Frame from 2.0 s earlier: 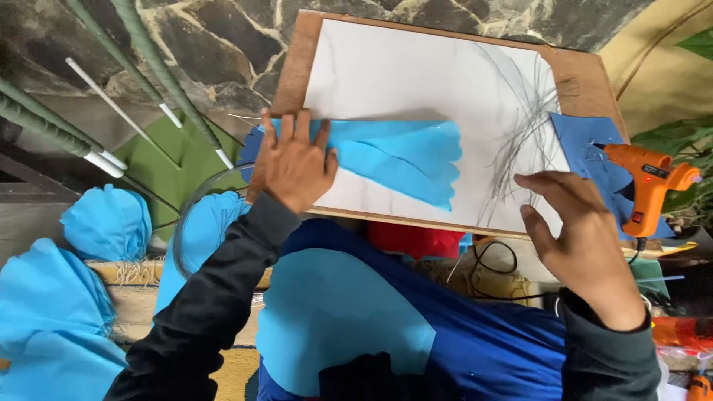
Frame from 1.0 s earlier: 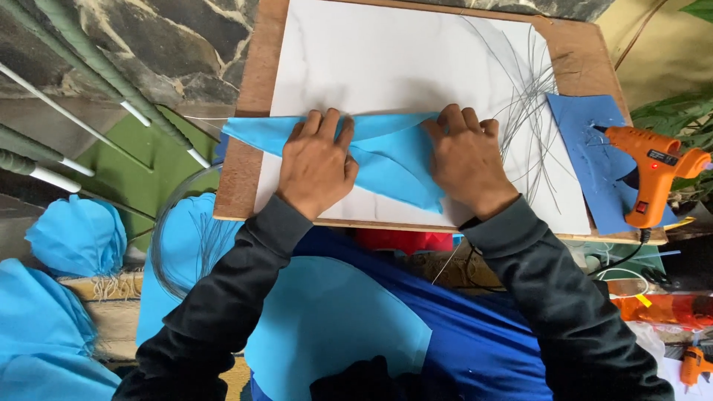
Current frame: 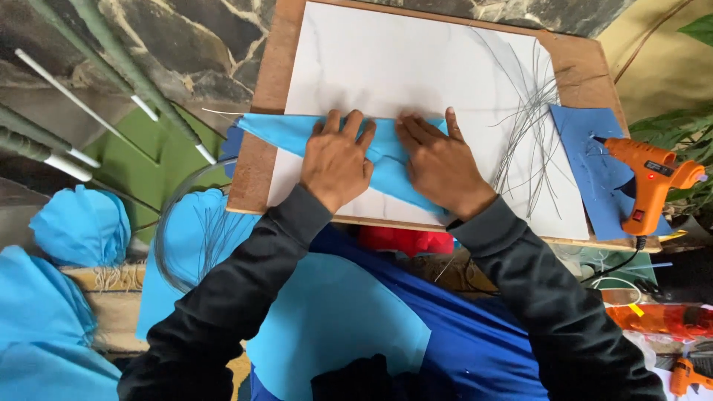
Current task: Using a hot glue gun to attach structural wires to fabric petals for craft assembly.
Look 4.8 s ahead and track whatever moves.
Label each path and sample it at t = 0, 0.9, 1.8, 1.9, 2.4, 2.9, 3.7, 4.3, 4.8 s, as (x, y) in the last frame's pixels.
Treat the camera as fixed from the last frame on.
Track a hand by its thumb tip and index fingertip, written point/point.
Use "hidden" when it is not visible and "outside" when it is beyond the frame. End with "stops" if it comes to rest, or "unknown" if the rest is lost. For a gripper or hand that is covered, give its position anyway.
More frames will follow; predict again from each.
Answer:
light blue scalloped fabric petal with wires: (381, 156) (367, 147) (374, 138) (375, 135) (369, 133) (368, 136) (363, 136) stops
orange hot glue gun: (654, 175) (654, 175) (651, 166) (650, 167) (691, 169) (557, 136) (399, 103) (392, 103) (390, 104)
left hand: (365, 158)/(372, 125) (325, 122)/(335, 106) (306, 111)/(317, 94) (310, 106)/(314, 93) (319, 99)/(318, 86) (328, 101)/(330, 89) (320, 99)/(335, 91) stops
right hand: (418, 156)/(400, 125) (676, 252)/(674, 239) (631, 201)/(646, 195) (627, 195)/(639, 185) (658, 187)/(659, 187) (524, 154)/(530, 137) (390, 127)/(398, 120) (386, 126)/(408, 136) (385, 126)/(404, 134)

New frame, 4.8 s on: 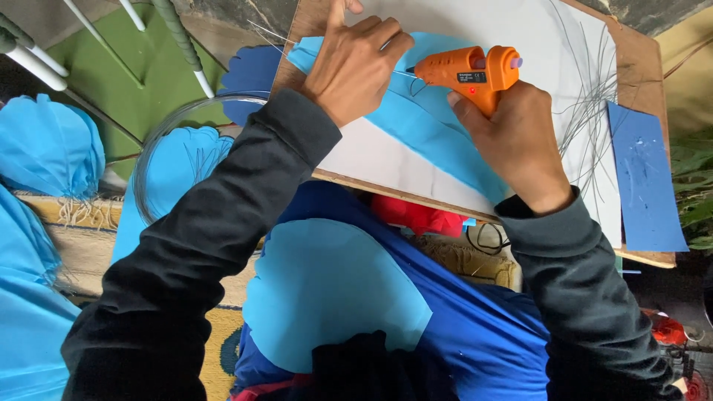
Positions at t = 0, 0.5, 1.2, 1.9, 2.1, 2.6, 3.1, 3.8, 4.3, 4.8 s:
orange hot glue gun: (475, 78) (481, 78) (470, 77) (487, 80) (492, 83) (502, 86) (508, 88) (526, 95) (523, 97) (536, 100)
right hand: (460, 103)/(480, 118) (466, 101)/(488, 120) (456, 101)/(480, 120) (474, 105)/(499, 124) (479, 107)/(500, 117) (489, 110)/(502, 99) (494, 112)/(515, 124) (512, 117)/(524, 117) (509, 117)/(527, 129) (521, 120)/(541, 138)

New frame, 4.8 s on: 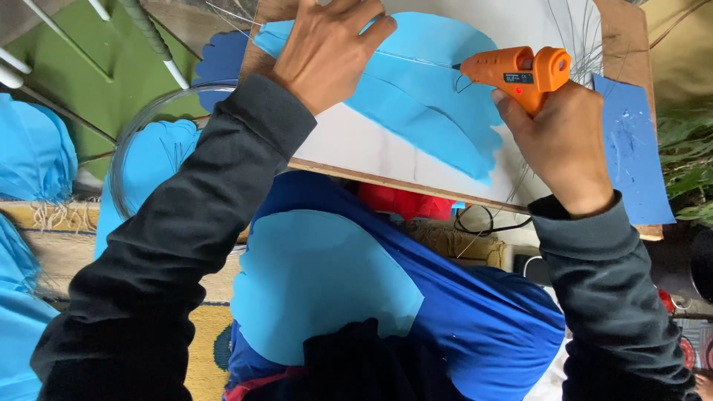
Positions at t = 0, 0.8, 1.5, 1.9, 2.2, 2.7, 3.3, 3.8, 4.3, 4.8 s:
orange hot glue gun: (521, 77) (537, 83) (543, 83) (552, 84) (553, 87) (556, 88) (562, 88) (558, 89) (642, 83) outside
left hand: (351, 34)/(384, 21) (348, 36)/(380, 24) (345, 38)/(378, 23) (345, 35)/(377, 22) (343, 34)/(377, 21) (348, 34)/(380, 23) (346, 36)/(379, 21) (348, 34)/(379, 24) (361, 28)/(376, 33) (357, 42)/(402, 1)
right hand: (506, 99)/(527, 117) (520, 104)/(538, 109) (525, 103)/(543, 107) (534, 102)/(553, 111) (536, 107)/(553, 107) (537, 104)/(557, 104) (542, 103)/(565, 115) (536, 105)/(559, 101) (621, 103)/(610, 80) (699, 164)/(700, 162)

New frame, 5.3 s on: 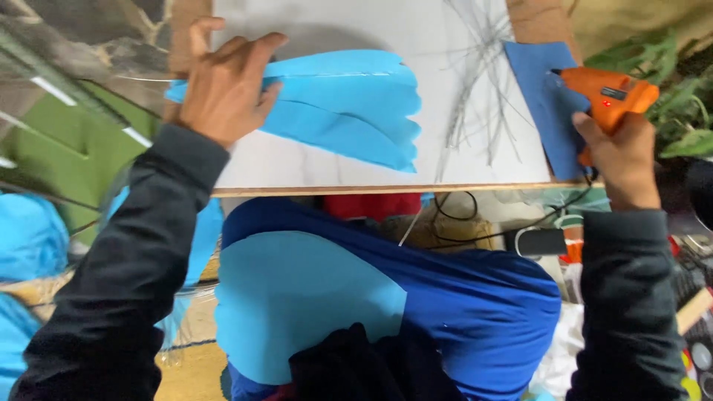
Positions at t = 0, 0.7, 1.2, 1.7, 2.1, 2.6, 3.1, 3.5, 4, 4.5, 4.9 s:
light blue scalloped fabric petal with wires: (323, 100) (327, 108) (319, 114) (315, 114) (307, 118) (305, 119) (309, 112) (318, 112) (327, 115) (318, 111) (319, 112)
left hand: (267, 75)/(280, 35) (279, 89)/(286, 58) (273, 88)/(281, 84) (271, 108)/(276, 94) (260, 124)/(245, 87) (267, 115)/(273, 96) (289, 115)/(287, 83) (300, 112)/(295, 80) (309, 125)/(311, 90) (332, 118)/(330, 89) (337, 116)/(336, 86)
right hand: (582, 121)/(590, 117) (637, 158)/(652, 148) (375, 92)/(342, 50) (363, 88)/(353, 84) (360, 108)/(338, 83) (353, 113)/(327, 84) (347, 103)/(311, 82) (353, 110)/(325, 90) (362, 111)/(339, 87) (376, 113)/(353, 89) (387, 109)/(357, 86)

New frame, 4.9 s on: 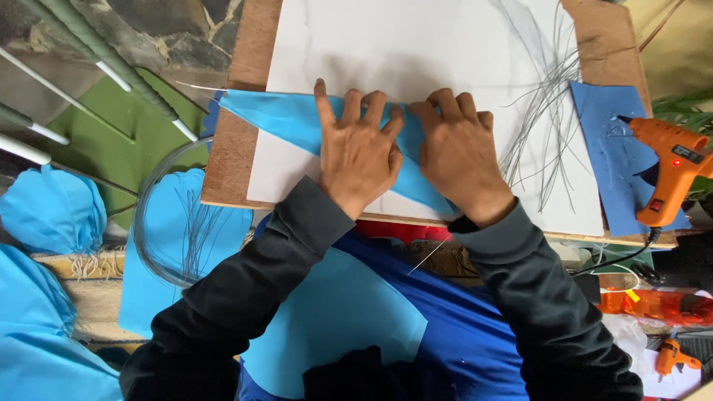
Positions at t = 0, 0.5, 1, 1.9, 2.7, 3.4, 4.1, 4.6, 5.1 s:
light blue scalloped fabric petal with wires: (373, 136) (370, 137) (370, 138) (372, 140) (373, 134) (374, 137) (338, 139) (334, 102) (315, 87)
left hand: (391, 141)/(394, 112) (400, 140)/(399, 113) (400, 140)/(406, 111) (391, 145)/(384, 116) (362, 146)/(361, 116) (369, 135)/(369, 109) (331, 99)/(338, 95) (385, 144)/(373, 98) (282, 148)/(295, 122)
right hand: (443, 140)/(415, 113) (447, 136)/(416, 115) (453, 133)/(426, 115) (471, 137)/(436, 113) (420, 132)/(385, 114) (406, 128)/(380, 110) (473, 171)/(452, 146) (467, 188)/(464, 169) (470, 160)/(459, 145)

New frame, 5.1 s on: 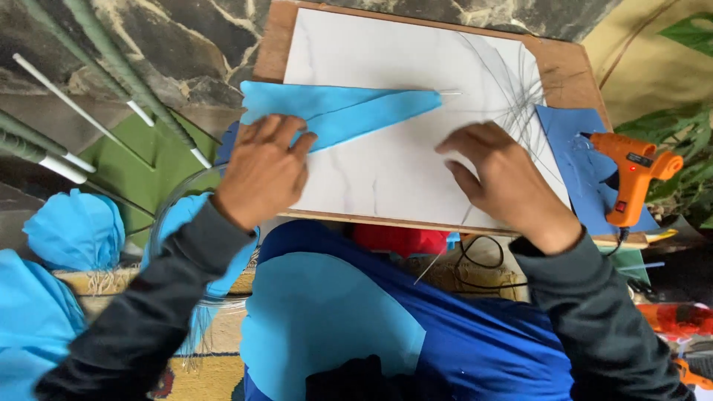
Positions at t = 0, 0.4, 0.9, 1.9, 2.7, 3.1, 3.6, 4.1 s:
light blue scalloped fabric petal with wires: (325, 113) (317, 116) (310, 116) (301, 117) (300, 118) (305, 118) (310, 119) (303, 115)
left hand: (298, 162)/(309, 140) (271, 176)/(279, 156) (258, 183)/(278, 167) (255, 179)/(275, 168) (267, 186)/(281, 161) (274, 191)/(283, 163) (276, 193)/(284, 166) (280, 188)/(277, 152)
right hand: (451, 164)/(441, 152) (307, 145)/(309, 146) (298, 151)/(304, 152) (303, 144)/(312, 148) (318, 143)/(324, 144) (329, 140)/(332, 143) (347, 137)/(352, 141) (381, 95)/(358, 91)

